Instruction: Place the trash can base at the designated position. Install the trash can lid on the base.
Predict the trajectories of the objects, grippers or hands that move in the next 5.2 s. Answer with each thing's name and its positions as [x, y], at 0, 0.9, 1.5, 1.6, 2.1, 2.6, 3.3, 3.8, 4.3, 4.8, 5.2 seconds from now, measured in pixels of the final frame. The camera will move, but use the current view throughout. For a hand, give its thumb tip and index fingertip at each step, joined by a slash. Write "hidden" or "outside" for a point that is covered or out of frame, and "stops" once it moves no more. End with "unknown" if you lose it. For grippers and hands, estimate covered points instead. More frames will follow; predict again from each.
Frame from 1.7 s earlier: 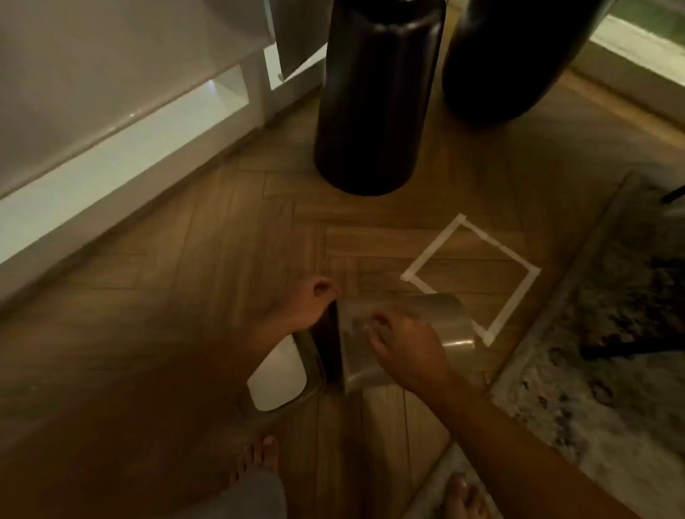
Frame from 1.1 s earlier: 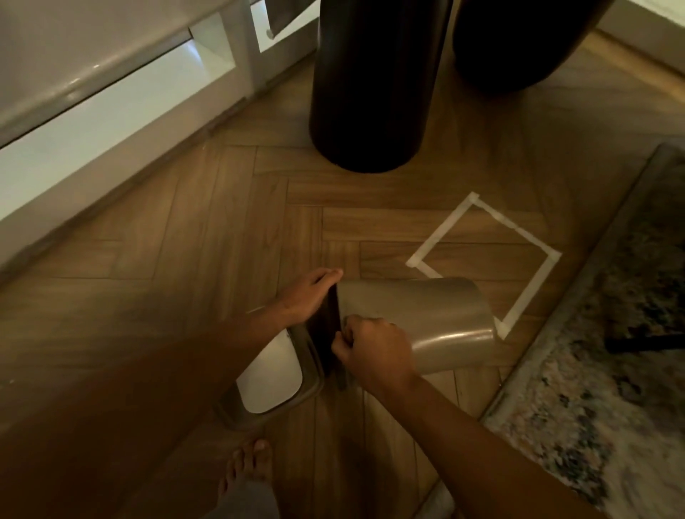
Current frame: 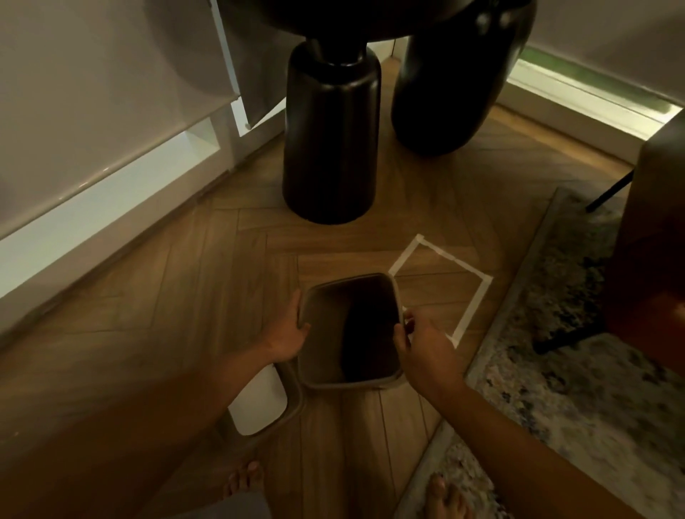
beige plastic trash can base: [351, 331] [401, 334] [401, 343] [402, 349] [408, 365] [400, 375] stops
beige trash can lid with white swing flap: [258, 398] [258, 398] [258, 398] [258, 398] [258, 398] [258, 398] [243, 389] [241, 386] [233, 314] [323, 284] [390, 291]
left hand: [311, 321]/[312, 285] [368, 363]/[356, 304] [364, 370]/[359, 312] [363, 375]/[360, 316] [366, 387]/[364, 326] [253, 330]/[243, 316] [197, 362]/[197, 369] [198, 364]/[206, 361] [180, 272]/[186, 270] [265, 250]/[268, 250] [347, 261]/[337, 250]
right hand: [398, 324]/[400, 325] [403, 367]/[430, 326] [397, 403]/[432, 351] [398, 408]/[435, 356] [401, 419]/[450, 367] [333, 347]/[344, 318] [256, 345]/[268, 333] [258, 344]/[266, 338] [269, 303]/[286, 273] [282, 357]/[294, 317] [433, 301]/[422, 306]

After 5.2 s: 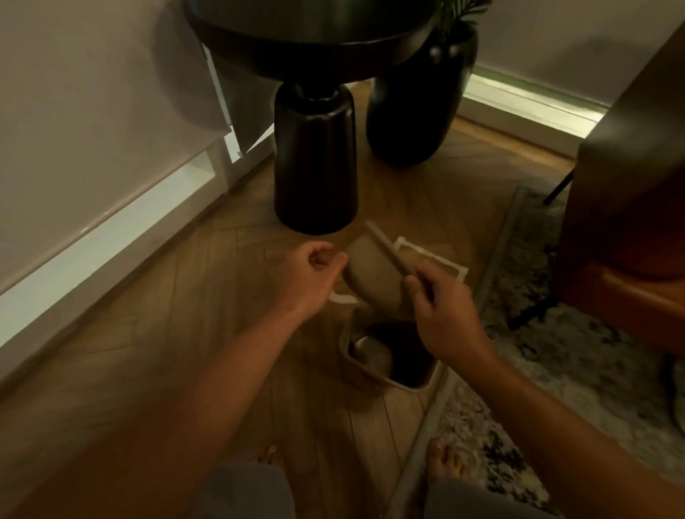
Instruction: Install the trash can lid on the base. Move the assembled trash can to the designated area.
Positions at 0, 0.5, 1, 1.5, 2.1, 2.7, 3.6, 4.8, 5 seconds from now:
beige trash can lid with white swing flap: [377, 273] [419, 278] [414, 281] [404, 309] [402, 311] [400, 305] [394, 325] stops
left hand: [343, 253]/[334, 247] [374, 250]/[350, 231] [387, 257]/[370, 254] [388, 284]/[367, 271] [372, 303]/[363, 278] [371, 304]/[359, 292] [359, 321]/[353, 304] [375, 354]/[363, 287] [368, 357]/[360, 289]
right hand: [408, 276]/[400, 280] [477, 266]/[462, 262] [478, 281]/[478, 268] [443, 307]/[441, 313] [437, 316]/[438, 315] [436, 307]/[436, 302] [428, 339]/[437, 330] [406, 371]/[445, 315] [411, 376]/[448, 320]

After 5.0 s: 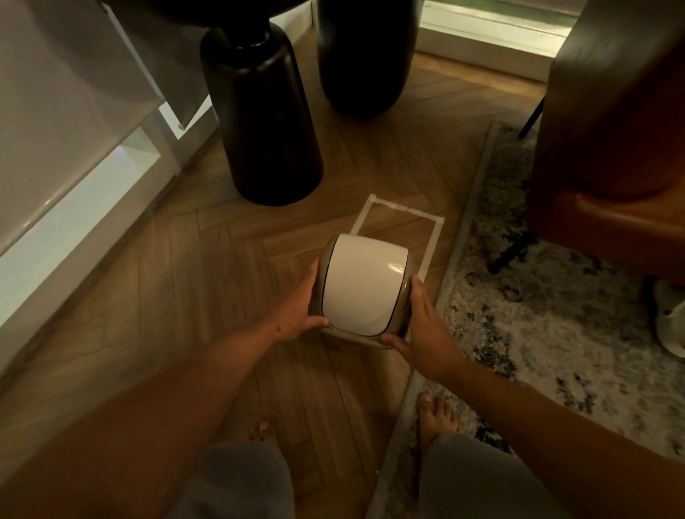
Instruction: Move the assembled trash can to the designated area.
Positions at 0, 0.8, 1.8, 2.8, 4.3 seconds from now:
beige plastic trash can base: [358, 341] [353, 331] [343, 236] [348, 196] [396, 208]
beige trash can lid with white swing flap: [363, 287] [362, 283] [350, 207] [351, 158] [404, 169]
left hand: [334, 324]/[317, 255] [339, 327]/[323, 262] [329, 240]/[311, 210] [335, 167]/[317, 149] [380, 193]/[363, 154]
right hand: [379, 337]/[412, 274] [368, 341]/[413, 274] [364, 249]/[394, 202] [369, 170]/[386, 153] [414, 206]/[449, 159]

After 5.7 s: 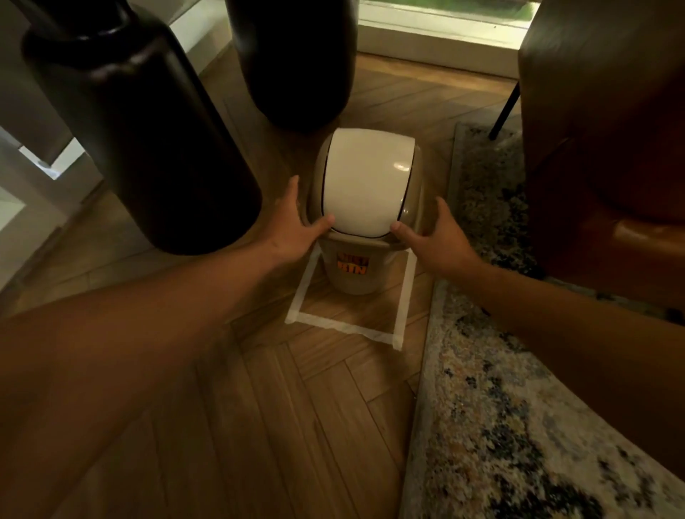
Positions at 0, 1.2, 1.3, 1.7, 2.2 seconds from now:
beige plastic trash can base: [355, 264] [358, 282] stops
beige trash can lid with white swing flap: [366, 184] [372, 199] stops
left hand: [333, 217]/[295, 174] [342, 254]/[328, 174] [342, 254]/[326, 175] [340, 254]/[325, 175] [340, 254]/[313, 176]
right hand: [391, 225]/[433, 191] [367, 268]/[419, 186] [369, 267]/[420, 186] [369, 265]/[422, 184] [375, 267]/[431, 186]

